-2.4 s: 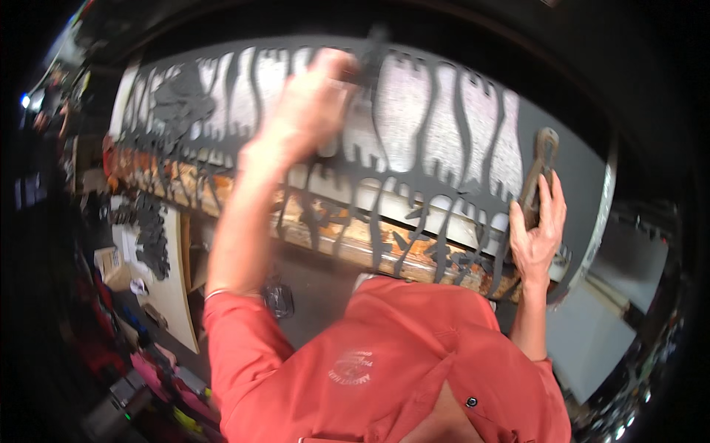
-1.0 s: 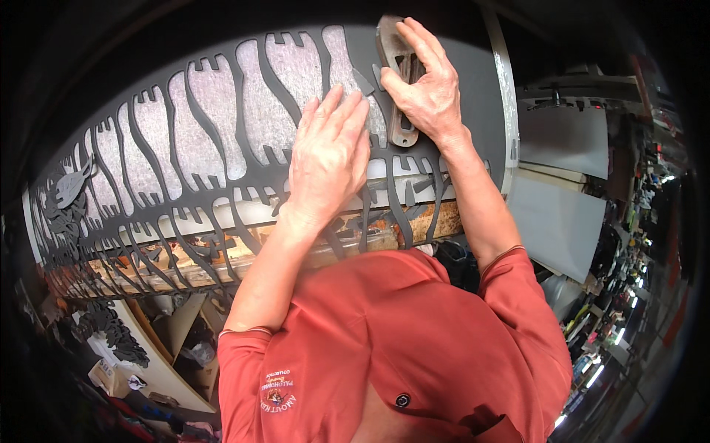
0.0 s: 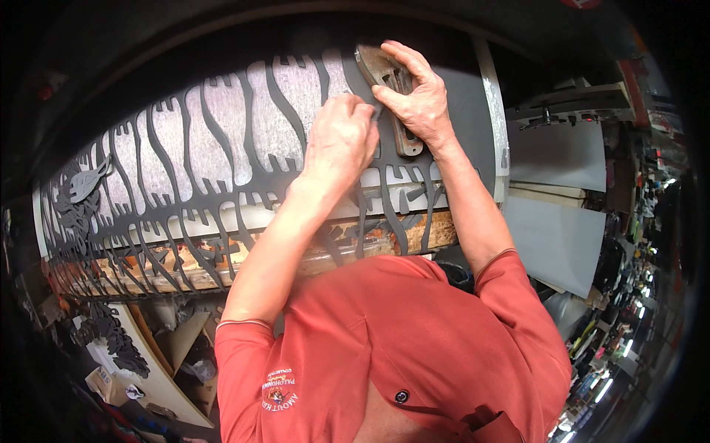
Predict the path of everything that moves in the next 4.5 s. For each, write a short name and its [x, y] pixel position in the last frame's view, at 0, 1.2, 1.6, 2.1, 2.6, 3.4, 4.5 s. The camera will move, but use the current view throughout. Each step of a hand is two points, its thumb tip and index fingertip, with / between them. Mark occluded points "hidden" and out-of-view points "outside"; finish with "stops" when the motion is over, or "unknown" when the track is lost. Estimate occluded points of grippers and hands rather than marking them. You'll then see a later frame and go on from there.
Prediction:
metal cutting die: [392, 97] hidden hidden hidden hidden [377, 95] [483, 173]
large black foam sheet with cut-out holes: [268, 183] [258, 157] [269, 164] [285, 191] [275, 184] stops
sliding press table with cutting board: [272, 244] [264, 237] [270, 228] [281, 235] [282, 247] stops
left hand: [368, 125]/[366, 108] [330, 232]/[323, 235] [325, 228]/[318, 230] [361, 235]/[362, 227] [362, 240]/[362, 230] [354, 115]/[350, 92] [443, 189]/[454, 140]
right hand: [376, 88]/[382, 48] [390, 134]/[396, 120] [350, 191]/[352, 181] [370, 224]/[370, 218] [373, 228]/[370, 221] [348, 73]/[371, 45] [433, 184]/[500, 138]

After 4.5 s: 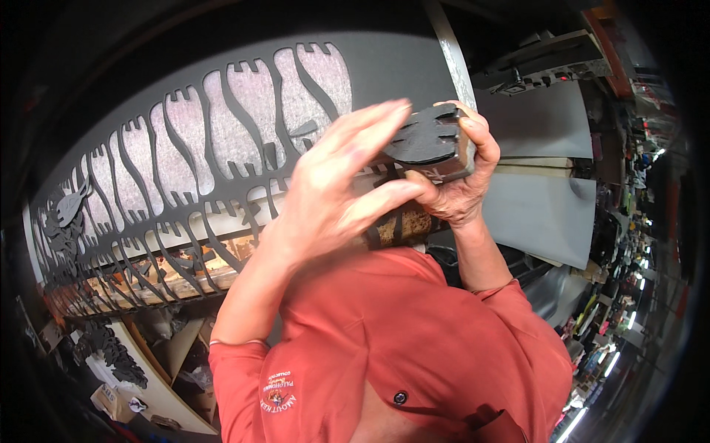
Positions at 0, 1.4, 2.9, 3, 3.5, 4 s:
metal cutting die: [446, 158] [424, 156] [385, 94] [383, 93] [380, 94] [387, 106]
black slotted foam cutout: [419, 135] [224, 111] [74, 198] stops
left hand: [402, 180]/[408, 126] [194, 118]/[211, 105] [363, 145]/[366, 111] [361, 147]/[366, 113] [346, 156]/[357, 127] [314, 229]/[312, 227]
right hand: [395, 175]/[460, 120] [406, 179]/[474, 134] [374, 143]/[391, 90] [377, 144]/[389, 93] [379, 144]/[392, 88] [381, 126]/[408, 87]

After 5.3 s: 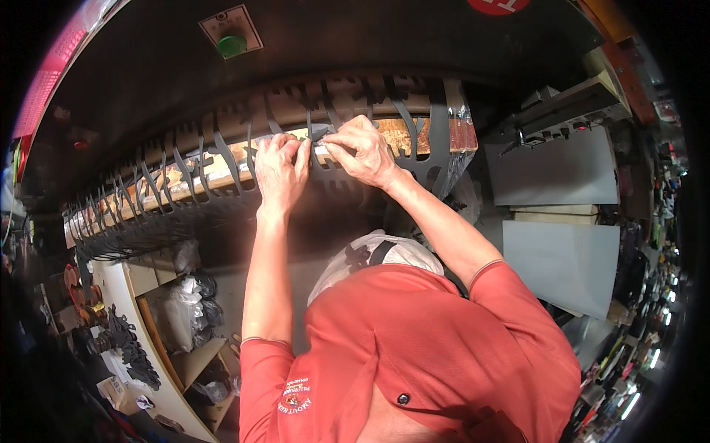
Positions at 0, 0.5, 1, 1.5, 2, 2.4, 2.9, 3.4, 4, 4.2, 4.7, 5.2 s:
metal cutting die: hidden hidden [343, 36] [351, 23] [357, 15] [351, 24] [341, 31] [332, 34] [396, 24] [366, 31] [366, 41] [366, 41]
black slotted foam cutout: hidden hidden hidden hidden outside [326, 5] [312, 16] [308, 28] [240, 67] [254, 63] [228, 57] [210, 60]
large black foam sheet with cut-out holes: [255, 113] [258, 94] [252, 105] stops
sliding press table with cutting board: [253, 157] [254, 157] [243, 129] stops
left hand: [305, 143]/[299, 145] [308, 147]/[302, 152] [300, 103]/[299, 106] [337, 72]/[335, 52] [380, 47]/[349, 18] [337, 35]/[341, 28] [312, 44]/[321, 39] [304, 52]/[316, 45] [207, 77]/[223, 69] [232, 73]/[244, 75] [229, 81]/[241, 71] [231, 69]/[239, 65]
right hand: [331, 148]/[328, 140] [337, 152]/[332, 143] [344, 70]/[353, 39] [362, 37]/[364, 26] [376, 18]/[362, 19] [364, 19]/[350, 19] [351, 28]/[343, 28] [343, 31]/[334, 30] [411, 28]/[404, 27] [363, 56]/[370, 26] [275, 76]/[271, 68] [282, 71]/[270, 62]

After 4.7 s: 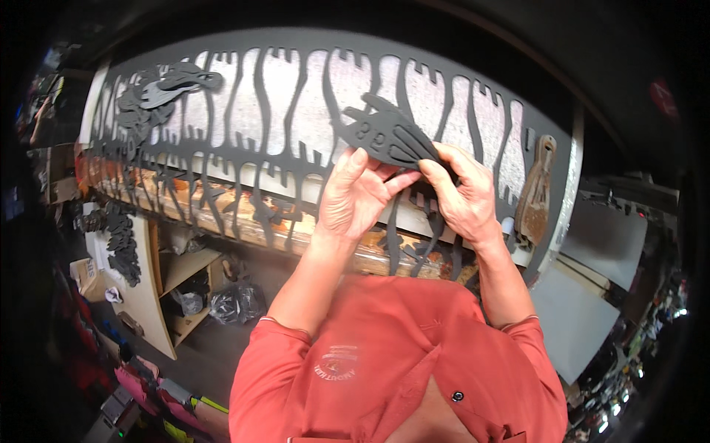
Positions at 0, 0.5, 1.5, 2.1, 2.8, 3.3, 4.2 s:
metal cutting die: [536, 194] [536, 194] [535, 172] [559, 202] [534, 163] [537, 164] hidden
black slotted foam cutout: [390, 135] [368, 124] [191, 79] stops
large black foam sheet with cut-out holes: [305, 166] [305, 166] [305, 166] [305, 166] [305, 166] [305, 166] [379, 167]
sliding press table with cutting board: [297, 228] [297, 228] [297, 228] [297, 228] [297, 228] [297, 228] [354, 254]
left hand: [368, 148]/[384, 126] [377, 131]/[388, 123] [291, 37]/[287, 19] [499, 279]/[506, 265] [508, 223]/[531, 190] [504, 230]/[522, 207] [429, 242]/[433, 241]
right hand: [426, 169]/[425, 150] [433, 158]/[427, 138] [508, 194]/[549, 178] [571, 216]/[571, 192] [553, 169]/[555, 144] [551, 181]/[563, 156] [529, 206]/[545, 194]

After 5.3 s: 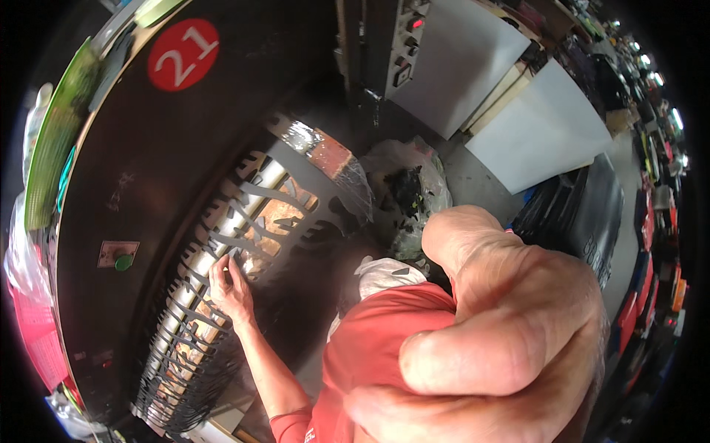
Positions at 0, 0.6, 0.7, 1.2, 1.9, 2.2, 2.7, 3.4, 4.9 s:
metal cutting die: hidden hidden hidden [212, 155] [217, 148] [231, 143] [228, 146] [248, 156] [244, 139]
black slotted foam cutout: hidden hidden hidden hidden hidden [226, 143] [213, 150] [198, 178] [155, 272]
large black foam sheet with cut-out holes: [205, 241] [203, 241] [203, 240] [202, 250] [185, 259] stops
sliding press table with cutting board: [227, 271] [234, 258] [233, 258] [218, 290] [190, 279] stops
left hand: [230, 262]/[226, 258] [240, 269]/[239, 272] [243, 271]/[242, 274] [257, 281]/[257, 278] [198, 185]/[187, 175] [195, 170]/[187, 160] [205, 154]/[212, 143] [180, 185]/[192, 179] [146, 265]/[137, 262]
right hand: outside [273, 206]/[265, 206] [274, 207]/[266, 206] [220, 176]/[221, 149] [209, 160]/[202, 122] [237, 169]/[219, 111] [233, 177]/[214, 123] [251, 184]/[241, 122] [259, 164]/[252, 133]

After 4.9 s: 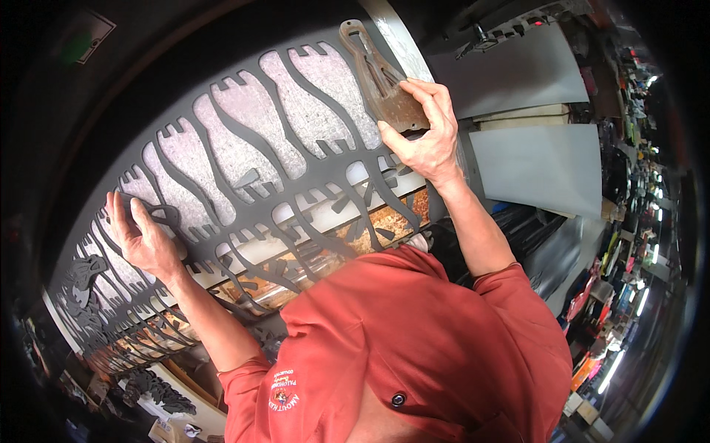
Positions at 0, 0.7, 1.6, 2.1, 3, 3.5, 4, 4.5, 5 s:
metal cutting die: [385, 83] [399, 100] hidden hidden [381, 84] [402, 28] outside [337, 120] [327, 130]
black slotted foam cutout: [150, 217] hidden hidden hidden [136, 211] stops
black slotted foam cutout: hidden hidden hidden hidden hidden hidden [468, 5] [342, 148] [326, 160]
large black foam sheet with cut-out holes: [253, 213] [220, 224] [226, 241] [208, 247] [237, 214] stops
sliding press table with cutting board: [272, 274] [247, 305] [268, 332] [250, 330] [231, 312] [254, 298] stops
left hand: [133, 202]/[117, 192] [300, 254]/[293, 263] [288, 247]/[282, 258] [305, 251]/[298, 255] [317, 258]/[305, 263] [365, 164]/[352, 128] [369, 163]/[352, 127] [400, 184]/[328, 114] [367, 188]/[327, 137]
right hand: [384, 126]/[404, 86] [387, 114]/[420, 77] [336, 235]/[331, 231] [329, 235]/[326, 235] [378, 116]/[374, 73] [419, 30]/[395, 16] outside [374, 107]/[324, 107] [356, 115]/[322, 113]

